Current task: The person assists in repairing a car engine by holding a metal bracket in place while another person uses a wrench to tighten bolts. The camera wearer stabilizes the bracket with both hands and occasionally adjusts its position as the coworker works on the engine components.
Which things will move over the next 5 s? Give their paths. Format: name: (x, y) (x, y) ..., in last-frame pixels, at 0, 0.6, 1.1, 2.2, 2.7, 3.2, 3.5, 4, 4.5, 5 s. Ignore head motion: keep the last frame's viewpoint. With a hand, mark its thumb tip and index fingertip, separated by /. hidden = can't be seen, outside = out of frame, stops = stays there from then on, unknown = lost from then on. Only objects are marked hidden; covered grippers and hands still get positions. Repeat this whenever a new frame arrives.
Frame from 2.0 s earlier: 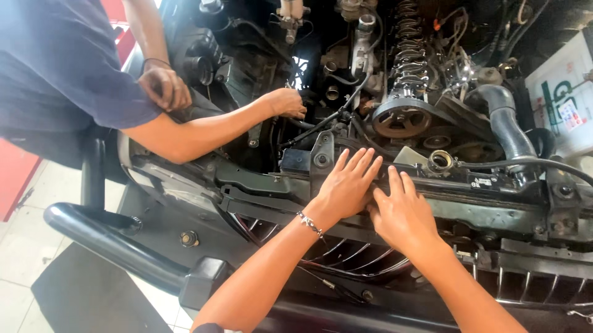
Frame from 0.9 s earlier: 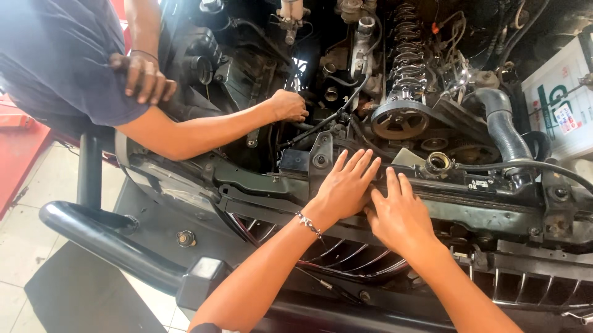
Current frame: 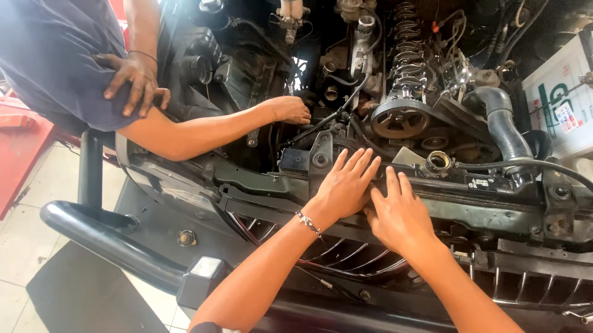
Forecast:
left hand: (367, 194)/(377, 157) (367, 193)/(377, 156) (366, 192)/(375, 156) (321, 196)/(331, 157) (304, 188)/(308, 156) stops
right hand: (370, 216)/(376, 191) (370, 216)/(376, 191) (368, 216)/(375, 191) (353, 165)/(376, 152) (315, 156)/(334, 149) (314, 161)/(332, 151) (315, 164)/(333, 151) (315, 166)/(329, 152) stops

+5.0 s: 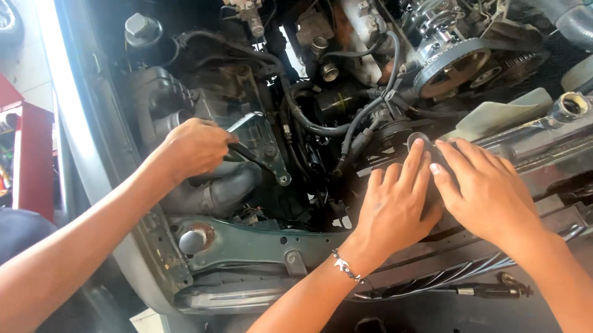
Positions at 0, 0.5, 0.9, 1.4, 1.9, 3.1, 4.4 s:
left hand: (436, 207)/(424, 156) (437, 204)/(424, 151) (440, 209)/(423, 153) (436, 206)/(418, 154) (439, 206)/(421, 154) (442, 207)/(416, 140) (440, 203)/(411, 144)
right hand: (440, 173)/(444, 143) (439, 169)/(442, 141) (441, 168)/(443, 140) (437, 171)/(440, 138) (436, 166)/(438, 140) (449, 174)/(447, 139) (443, 192)/(450, 170)

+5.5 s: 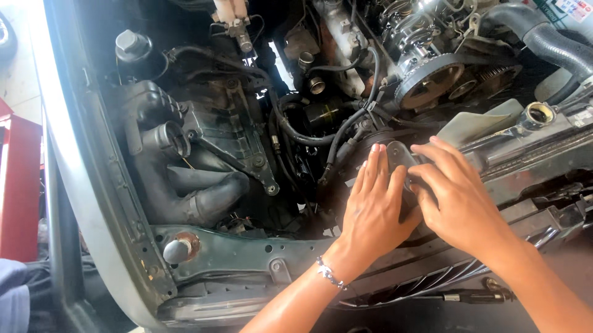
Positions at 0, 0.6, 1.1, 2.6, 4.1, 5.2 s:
left hand: (414, 210)/(401, 165) (415, 209)/(400, 167) (415, 210)/(402, 166) (421, 208)/(400, 169) (410, 214)/(406, 172) (423, 218)/(407, 172)

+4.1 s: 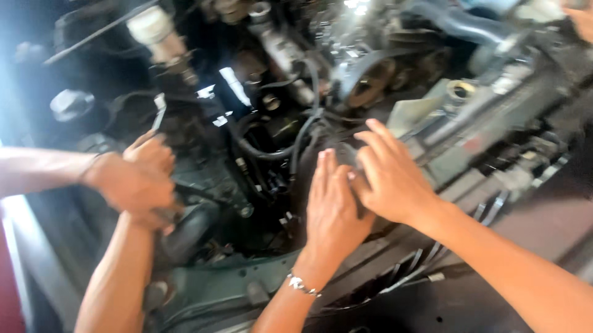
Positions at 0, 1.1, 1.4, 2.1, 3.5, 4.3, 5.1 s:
left hand: (363, 202)/(346, 165) (375, 204)/(346, 165) (376, 204)/(347, 164) (373, 202)/(336, 151) (377, 200)/(342, 153) (378, 200)/(354, 165) (376, 206)/(354, 168)
right hand: (353, 176)/(359, 155) (359, 169)/(366, 160) (360, 171)/(368, 163) (362, 181)/(362, 163) (372, 192)/(363, 169) (375, 189)/(369, 169) (360, 187)/(362, 167)

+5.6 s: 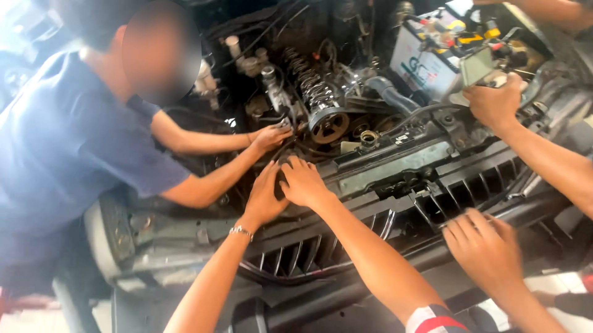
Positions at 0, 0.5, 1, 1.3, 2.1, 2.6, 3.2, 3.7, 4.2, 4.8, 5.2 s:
left hand: (291, 195)/(278, 165) (279, 196)/(272, 168) (282, 193)/(273, 170) (291, 200)/(269, 174) (291, 199)/(270, 176) stops
right hand: (282, 186)/(285, 170) (276, 196)/(280, 175) (281, 192)/(280, 175) (294, 195)/(277, 179) (300, 202)/(278, 179) stops

